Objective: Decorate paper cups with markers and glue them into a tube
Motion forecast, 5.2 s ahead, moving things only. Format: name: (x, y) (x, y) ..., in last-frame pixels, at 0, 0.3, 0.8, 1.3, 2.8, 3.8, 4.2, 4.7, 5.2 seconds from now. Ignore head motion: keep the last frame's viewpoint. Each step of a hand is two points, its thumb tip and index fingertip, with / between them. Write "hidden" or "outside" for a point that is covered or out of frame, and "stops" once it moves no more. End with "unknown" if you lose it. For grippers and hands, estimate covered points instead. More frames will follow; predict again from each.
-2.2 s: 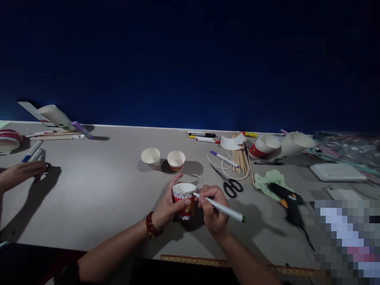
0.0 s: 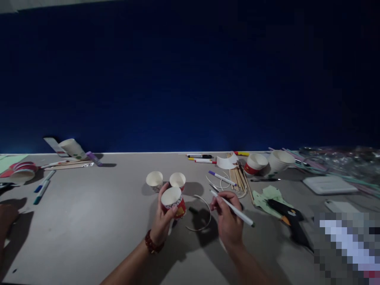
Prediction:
red paper cup with patterned white bands: (174, 203) (175, 200) (181, 206) stops
white marker with green ends: (232, 208) (212, 213) (197, 207) (208, 199) (222, 175) (199, 172) (200, 165) stops
short red paper cup: (178, 181) (178, 181) (178, 181) (178, 181) (178, 181) (178, 181) (178, 181) (184, 171) (190, 165)
left hand: (175, 204)/(167, 183) (181, 204)/(166, 185) (189, 211)/(177, 189) (195, 220)/(194, 201) (198, 203)/(205, 196) (141, 180)/(139, 174) (151, 187)/(140, 173) (161, 188)/(149, 174) (159, 177)/(159, 174)
right hand: (219, 194)/(219, 197) (206, 205)/(200, 199) (202, 207)/(195, 201) (200, 203)/(204, 196) (214, 188)/(197, 190) (200, 170)/(196, 172) (195, 178)/(189, 173) (188, 179)/(187, 180) (185, 205)/(180, 180)

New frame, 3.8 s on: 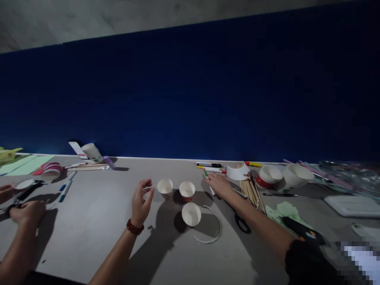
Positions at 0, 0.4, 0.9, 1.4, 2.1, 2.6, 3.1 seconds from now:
red paper cup with patterned white bands: (191, 215) (191, 215) (191, 215) (191, 215) (200, 191) stops
white paper cup with green logo: (165, 188) (165, 188) (165, 190) (170, 187) (177, 195) (196, 215) (199, 214)
short red paper cup: (187, 191) (187, 191) (193, 180) (200, 175) stops
left hand: (152, 187)/(151, 181) (161, 195)/(151, 180) (170, 196)/(159, 180) (169, 185)/(169, 181) (173, 187)/(184, 193) (200, 226)/(198, 206) (192, 208)/(201, 204)
right hand: (209, 180)/(205, 181) (204, 187)/(198, 182) (197, 188)/(195, 189) (195, 215)/(189, 190) (198, 203)/(198, 183) (202, 223)/(206, 229) (308, 238)/(310, 237)

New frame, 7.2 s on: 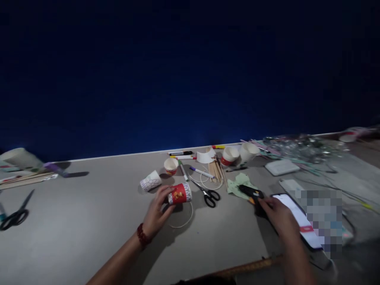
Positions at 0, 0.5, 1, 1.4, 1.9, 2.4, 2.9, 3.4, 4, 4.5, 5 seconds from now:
red paper cup with patterned white bands: (179, 194) (183, 198) (246, 227) (250, 232) (249, 228) (248, 227) (248, 227) (250, 238) (179, 199) (171, 195) (173, 196)
black hot glue gun: (255, 196) (260, 194) (259, 193) (260, 193) (282, 196) (259, 200) (290, 201) (266, 190) (216, 194) (205, 197) (193, 200)
left hand: (173, 204)/(174, 190) (176, 207)/(178, 193) (238, 229)/(242, 213) (247, 229)/(243, 223) (245, 228)/(244, 213) (242, 232)/(238, 214) (240, 232)/(238, 216) (238, 247)/(244, 226) (171, 203)/(173, 191) (165, 201)/(166, 188) (170, 206)/(167, 189)
right hand: (258, 198)/(262, 204) (260, 199)/(262, 202) (259, 199)/(261, 197) (261, 199)/(264, 201) (282, 199)/(280, 200) (261, 205)/(263, 206) (283, 204)/(285, 209) (265, 196)/(255, 198) (217, 200)/(215, 197) unknown

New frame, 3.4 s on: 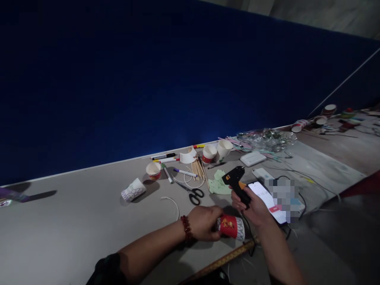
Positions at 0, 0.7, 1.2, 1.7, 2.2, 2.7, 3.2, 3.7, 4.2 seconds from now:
red paper cup with patterned white bands: (231, 227) (162, 203) (154, 200) (157, 201) (157, 199) (158, 205) (184, 240) hidden hidden
black hot glue gun: (236, 180) (199, 189) (191, 195) (182, 201) (183, 204) (186, 200) (189, 199) (192, 198) (193, 197)
left hand: (221, 237)/(225, 217) (154, 209)/(156, 196) (148, 208)/(149, 194) (154, 212)/(151, 195) (154, 211)/(150, 194) (153, 215)/(151, 200) (176, 257)/(180, 231) (180, 247)/(184, 220) (183, 240)/(188, 221)
right hand: (239, 186)/(232, 189) (197, 198)/(196, 194) unknown

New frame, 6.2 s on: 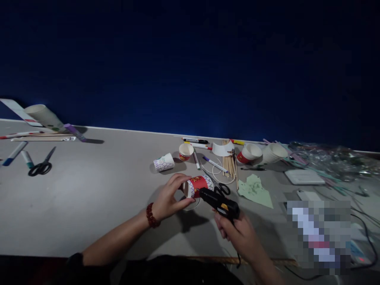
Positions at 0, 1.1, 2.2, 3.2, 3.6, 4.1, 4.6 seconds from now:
red paper cup with patterned white bands: (199, 186) (198, 185) (190, 181) (190, 183) (191, 190) (194, 191) (195, 189)
black hot glue gun: (221, 204) (221, 205) (220, 198) (213, 199) (213, 196) stops
left hand: (194, 199)/(193, 179) (193, 198)/(191, 178) (184, 189)/(185, 175) (183, 192)/(186, 180) (192, 203)/(202, 193) (200, 205)/(208, 197) (200, 198)/(210, 196)
right hand: (215, 212)/(216, 224) (217, 212)/(221, 228) (211, 203)/(210, 211) (208, 208)/(210, 219) (209, 204)/(208, 210) (207, 204)/(202, 200) (209, 203)/(205, 200)

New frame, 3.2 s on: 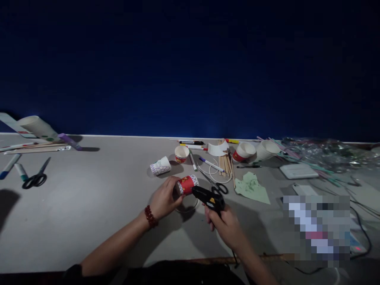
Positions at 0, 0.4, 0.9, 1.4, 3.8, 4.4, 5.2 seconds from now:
red paper cup with patterned white bands: (187, 185) (187, 191) (190, 192) stops
black hot glue gun: (210, 199) (209, 196) (204, 197) (207, 196) (209, 206) (210, 207) (256, 194)
left hand: (181, 195)/(183, 182) (189, 205)/(197, 194) (196, 206)/(204, 197) (196, 199)/(206, 197) (188, 202)/(187, 187) (188, 201)/(187, 188) (186, 198)/(185, 187)
right hand: (205, 209)/(208, 220) (206, 205)/(205, 210) (204, 204)/(200, 201) (206, 203)/(202, 200) (203, 215)/(210, 231) (206, 215)/(206, 214) (250, 201)/(250, 202)

